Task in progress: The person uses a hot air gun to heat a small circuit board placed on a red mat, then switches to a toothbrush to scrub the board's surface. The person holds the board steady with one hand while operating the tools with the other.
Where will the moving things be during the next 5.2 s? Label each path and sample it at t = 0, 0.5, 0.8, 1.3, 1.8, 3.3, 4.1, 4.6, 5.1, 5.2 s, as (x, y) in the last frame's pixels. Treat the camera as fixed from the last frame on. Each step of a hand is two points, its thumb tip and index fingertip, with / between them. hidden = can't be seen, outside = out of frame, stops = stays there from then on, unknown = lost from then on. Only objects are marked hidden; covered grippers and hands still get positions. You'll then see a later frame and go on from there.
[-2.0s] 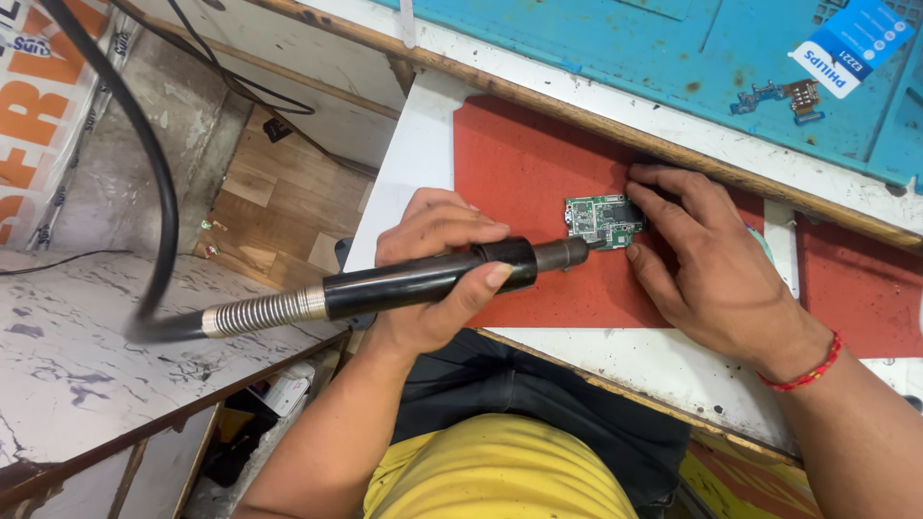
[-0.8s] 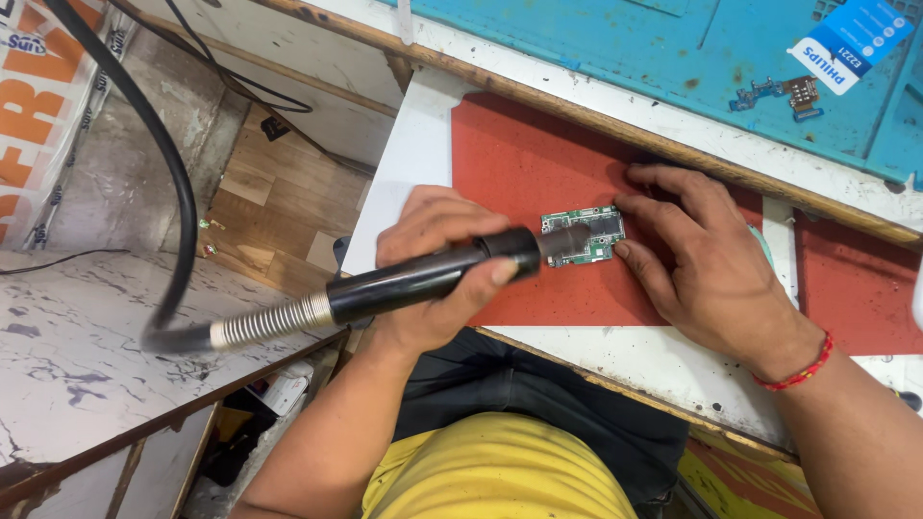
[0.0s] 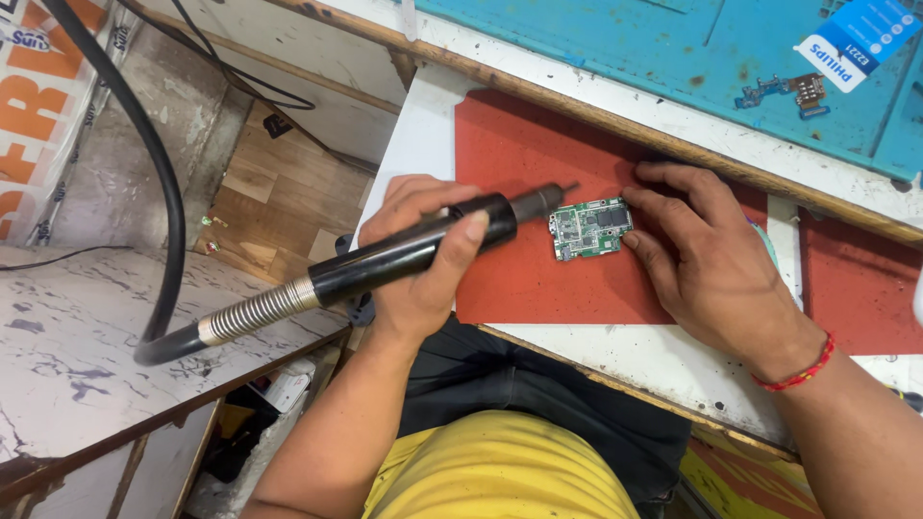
black hot air gun: (411, 252) (423, 257) (436, 272) (406, 268) (416, 264) (414, 273) stops
left hand: (480, 224)/(470, 197) (503, 242)/(488, 209) (519, 267)/(504, 225) (476, 251)/(479, 225) (489, 244)/(486, 224) (483, 255)/(478, 227) (484, 243)/(474, 219) (496, 252)/(483, 221) (498, 246)/(482, 217) (496, 244)/(480, 216)
right hand: (630, 240)/(628, 190) (627, 248)/(622, 200) (626, 251)/(621, 201) (634, 241)/(632, 191) (606, 273)/(607, 200) (627, 262)/(623, 193) stops

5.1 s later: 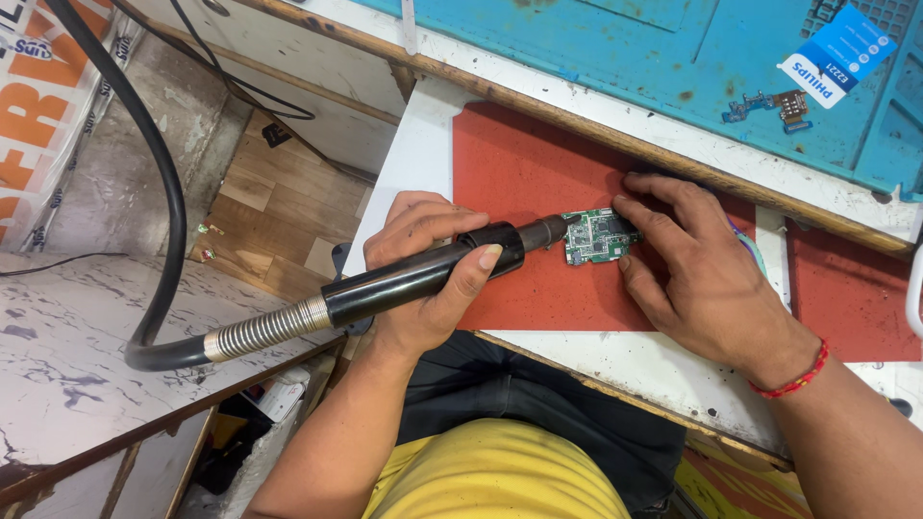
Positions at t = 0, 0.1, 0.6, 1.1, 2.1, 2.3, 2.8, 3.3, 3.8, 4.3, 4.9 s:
black hot air gun: (421, 277) (420, 278) (420, 281) (423, 280) (421, 281) (421, 282) (424, 280) (425, 282) (417, 282) (420, 284) (436, 294)
left hand: (497, 252)/(482, 224) (495, 251)/(479, 223) (494, 256)/(478, 228) (497, 258)/(482, 227) (495, 255)/(480, 224) (493, 257)/(480, 229) (497, 258)/(482, 226) (502, 265)/(486, 230) (493, 266)/(481, 232) (499, 276)/(488, 241) (514, 291)/(502, 250)

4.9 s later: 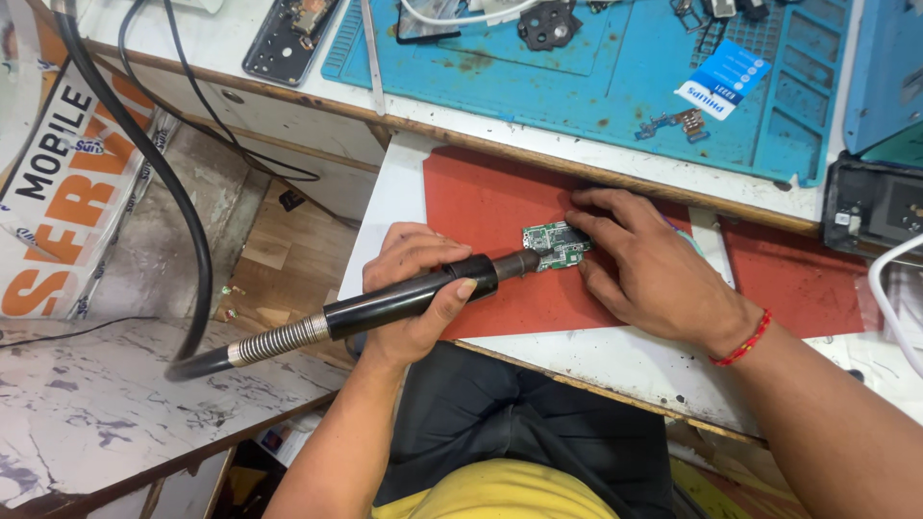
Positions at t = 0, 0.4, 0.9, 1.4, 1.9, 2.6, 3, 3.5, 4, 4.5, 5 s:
black hot air gun: (411, 298) (415, 298) (416, 306) (398, 296) (395, 293) (399, 294) (394, 285) (398, 285) (407, 295) (403, 288) (401, 278)
small green circuit board: (557, 244) (559, 240) (558, 242) (563, 244) (565, 242) (562, 237) (561, 235) (558, 247) (544, 248) stops
left hand: (477, 290)/(465, 257) (480, 290)/(469, 255) (481, 292)/(467, 256) (454, 267)/(444, 244) (457, 273)/(450, 248) (458, 274)/(452, 247) (457, 273)/(453, 248) (463, 271)/(454, 244) (467, 275)/(457, 246) (466, 269)/(455, 242) (466, 268)/(455, 240)
right hand: (588, 267)/(570, 211) (590, 266)/(572, 211) (589, 268)/(572, 212) (591, 270)/(578, 214) (591, 269)/(580, 212) (593, 263)/(576, 209) (588, 266)/(584, 207) (597, 264)/(579, 212) (585, 266)/(574, 223) stops

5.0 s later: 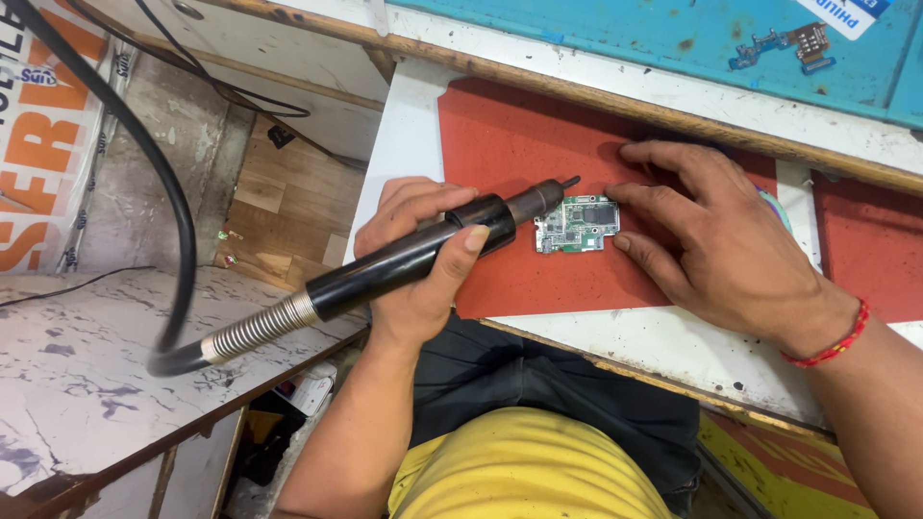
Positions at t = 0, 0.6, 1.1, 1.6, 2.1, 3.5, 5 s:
black hot air gun: (411, 259) (414, 277) (416, 278) (415, 280) (418, 281) (495, 256) outside
purple and teal toothbrush: (772, 206) (772, 206) (772, 206) (772, 206) (772, 206) hidden (775, 250)
left hand: (492, 247)/(476, 209) (491, 248)/(472, 208) (490, 248)/(473, 214) (494, 257)/(476, 219) (505, 280)/(491, 228) (405, 275)/(408, 238) (560, 297)/(537, 199)
right hand: (621, 245)/(616, 193) (630, 226)/(617, 174) (635, 222)/(616, 173) (628, 225)/(611, 171) (630, 226)/(610, 175) (632, 257)/(636, 163) (800, 274)/(840, 245)

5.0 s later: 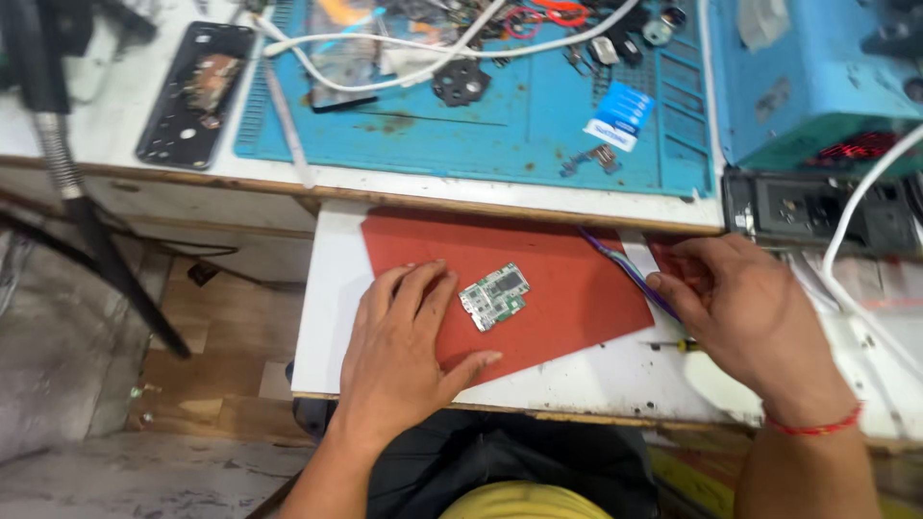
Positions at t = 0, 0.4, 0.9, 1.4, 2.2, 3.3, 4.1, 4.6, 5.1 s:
purple and teal toothbrush: (630, 271) (630, 258) (629, 310) (828, 286) (697, 279) (530, 284) (533, 290) (539, 309) (524, 281)
left hand: (490, 348)/(452, 274) (511, 332)/(472, 283) (492, 328)/(461, 289) (485, 327)/(454, 289) (496, 326)/(464, 287) (493, 335)/(452, 295) (490, 332)/(453, 299) (490, 327)/(456, 289) (490, 323)/(455, 287)
right hand: (650, 284)/(668, 258) (637, 273)/(645, 262) (621, 333)/(634, 308) (819, 305)/(832, 278) (705, 314)/(700, 269) (577, 350)/(525, 294) (589, 331)/(539, 275) (580, 345)/(537, 295) (573, 319)/(529, 272)

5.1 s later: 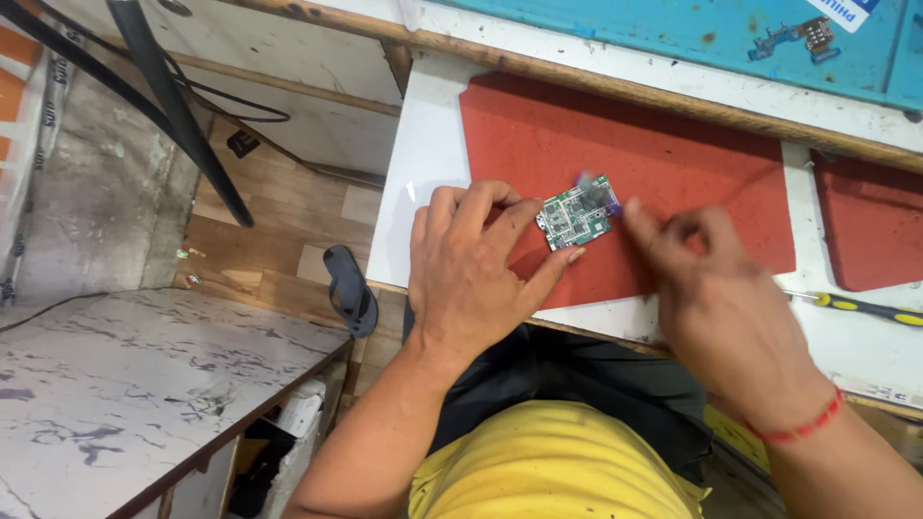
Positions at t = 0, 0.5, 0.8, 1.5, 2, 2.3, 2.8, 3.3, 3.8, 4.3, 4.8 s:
purple and teal toothbrush: (620, 213) (606, 210) (613, 230) (626, 227) (630, 220) (638, 213) (619, 210) (597, 264) (594, 238) (620, 205) (596, 220)
left hand: (570, 254)/(538, 205) (571, 255)/(537, 209) (571, 260)/(539, 210) (570, 256)/(535, 210) (567, 255)/(535, 206) (567, 256)/(538, 209) (570, 257)/(539, 208) (573, 261)/(534, 188) (567, 263)/(531, 208) (565, 268)/(523, 218) (571, 262)/(529, 207)
right hand: (666, 269)/(627, 203) (657, 276)/(609, 217) (666, 294)/(632, 234) (673, 285)/(635, 216) (675, 274)/(635, 209) (683, 277)/(643, 213) (662, 286)/(614, 217) (662, 313)/(613, 246) (662, 284)/(616, 224) (668, 269)/(627, 202) (650, 279)/(601, 216)

